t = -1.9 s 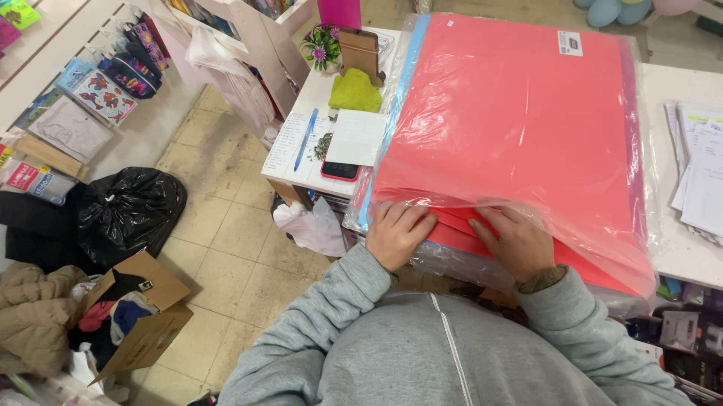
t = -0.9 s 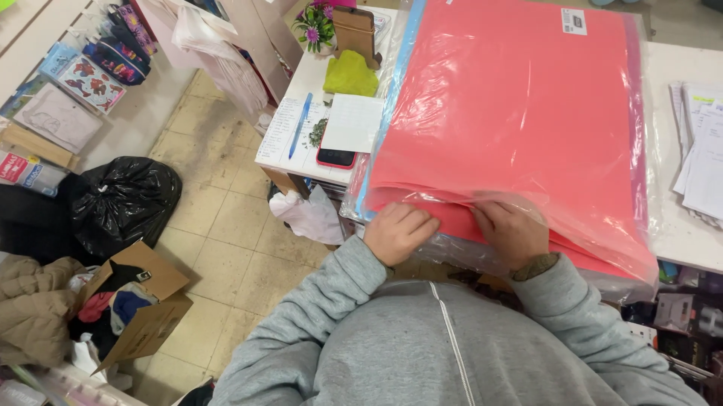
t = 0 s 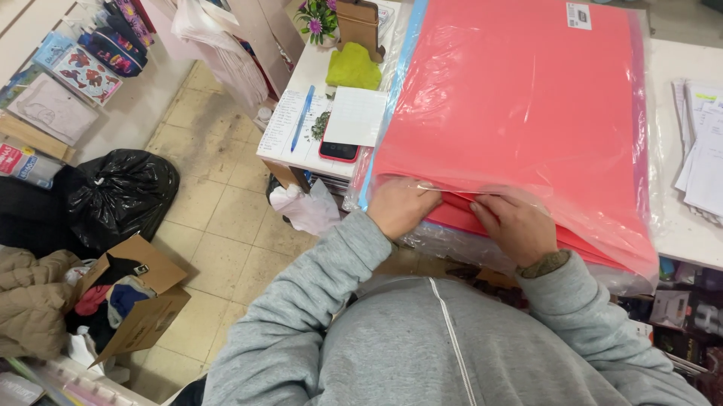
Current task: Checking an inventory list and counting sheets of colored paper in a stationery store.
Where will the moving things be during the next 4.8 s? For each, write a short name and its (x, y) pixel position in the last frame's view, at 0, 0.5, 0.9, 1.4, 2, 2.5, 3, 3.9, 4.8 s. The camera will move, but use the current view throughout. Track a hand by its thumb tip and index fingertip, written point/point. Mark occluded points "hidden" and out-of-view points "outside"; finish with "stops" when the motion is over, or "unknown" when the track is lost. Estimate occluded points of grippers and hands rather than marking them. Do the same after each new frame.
left hand: (439, 196)/(437, 195) (431, 213)/(437, 205) (427, 202)/(428, 200) (435, 215)/(437, 208) (433, 203)/(430, 201) (438, 195)/(438, 190) (415, 205)/(418, 203) (414, 196)/(409, 198) (416, 201)/(416, 202)

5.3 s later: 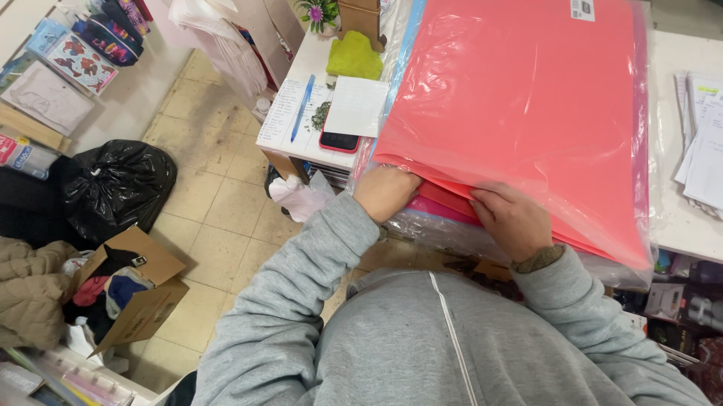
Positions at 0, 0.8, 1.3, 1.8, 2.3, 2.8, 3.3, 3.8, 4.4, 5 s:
pack of red paper sheets in clear plastic: (519, 103) (514, 125) stops
blue ballpoint pen: (303, 107) (303, 107) (303, 107) (303, 107) (303, 107) (315, 100) (324, 93) (328, 117) (319, 112) (328, 108)
left hand: (416, 187)/(408, 187) (403, 235)/(400, 229) (298, 243)/(297, 235) (268, 202)/(268, 196) (266, 151)/(268, 145) (270, 125)/(281, 119) (288, 142)/(304, 133) (293, 145)/(302, 133) (291, 146)/(298, 123) (287, 149)/(298, 122)
right hand: (474, 200)/(474, 192) (445, 244)/(442, 234) (330, 244)/(337, 235) (295, 213)/(301, 207) (308, 181)/(318, 178) (321, 143)/(336, 135) (331, 134)/(346, 137) (328, 115)/(332, 111) (325, 114)/(332, 109) (330, 115)/(329, 125)

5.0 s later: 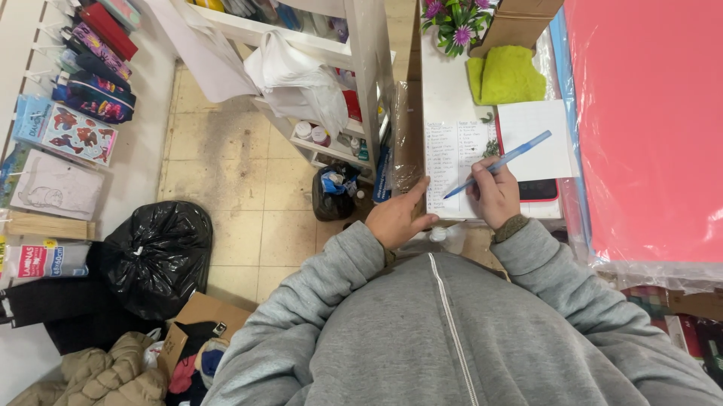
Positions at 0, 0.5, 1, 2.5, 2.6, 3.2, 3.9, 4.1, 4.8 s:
blue ballpoint pen: (497, 164) (492, 168) (494, 166) (562, 175) (572, 178) (629, 203) (630, 197) (628, 195) (622, 196)
left hand: (433, 218)/(424, 177) (433, 219)/(425, 178) (433, 217)/(425, 178) (463, 223)/(466, 194) (472, 227)/(476, 199) (545, 253)/(571, 213) (542, 261)/(574, 231) (545, 264)/(572, 239) (585, 279)/(573, 268)
right hand: (477, 163)/(473, 173) (470, 169)/(465, 181) (472, 167)/(467, 183) (553, 183)/(525, 201) (570, 190)/(542, 212) (634, 202)/(621, 219) (637, 196)/(627, 210) (634, 194)/(625, 208) (627, 195)/(619, 209)

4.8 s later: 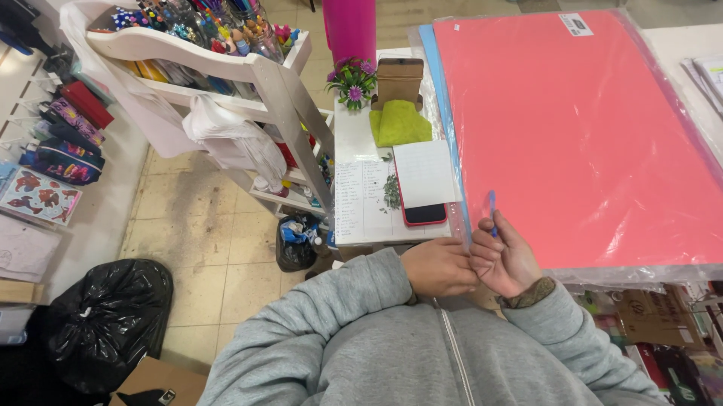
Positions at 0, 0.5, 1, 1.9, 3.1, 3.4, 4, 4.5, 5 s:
blue ballpoint pen: (494, 214) (491, 216) (489, 216) (435, 209) (431, 212) (440, 215) (394, 194) (374, 207) (374, 207)
left hand: (475, 291)/(468, 282) (474, 287)/(468, 279) (471, 288)/(464, 278) (384, 261)/(380, 225) (351, 263)/(353, 224) (350, 262)/(338, 216) (354, 269)/(347, 219) (364, 277)/(365, 227) (354, 280)/(349, 227)
right hand: (500, 214)/(492, 225) (499, 214)/(490, 227) (496, 215)/(487, 227) (414, 218)/(406, 221) (402, 208)/(391, 217) (423, 206)/(405, 215) (375, 237)/(393, 244) (381, 246)/(402, 261) (355, 261)/(368, 274)

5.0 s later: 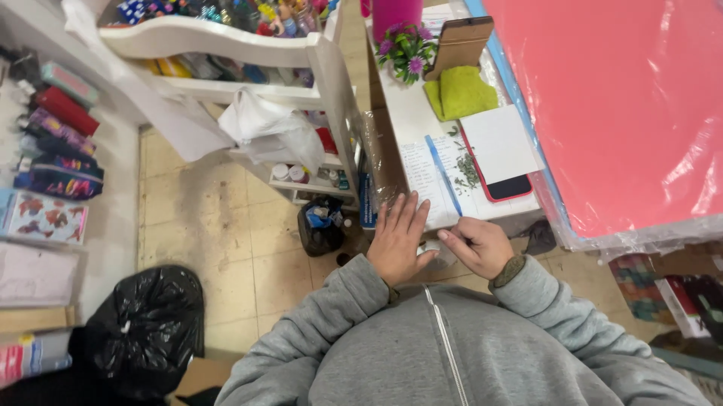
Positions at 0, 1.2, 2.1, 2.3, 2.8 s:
left hand: (433, 253)/(425, 200) outside outside outside outside
right hand: (443, 234)/(456, 246) outside outside outside outside

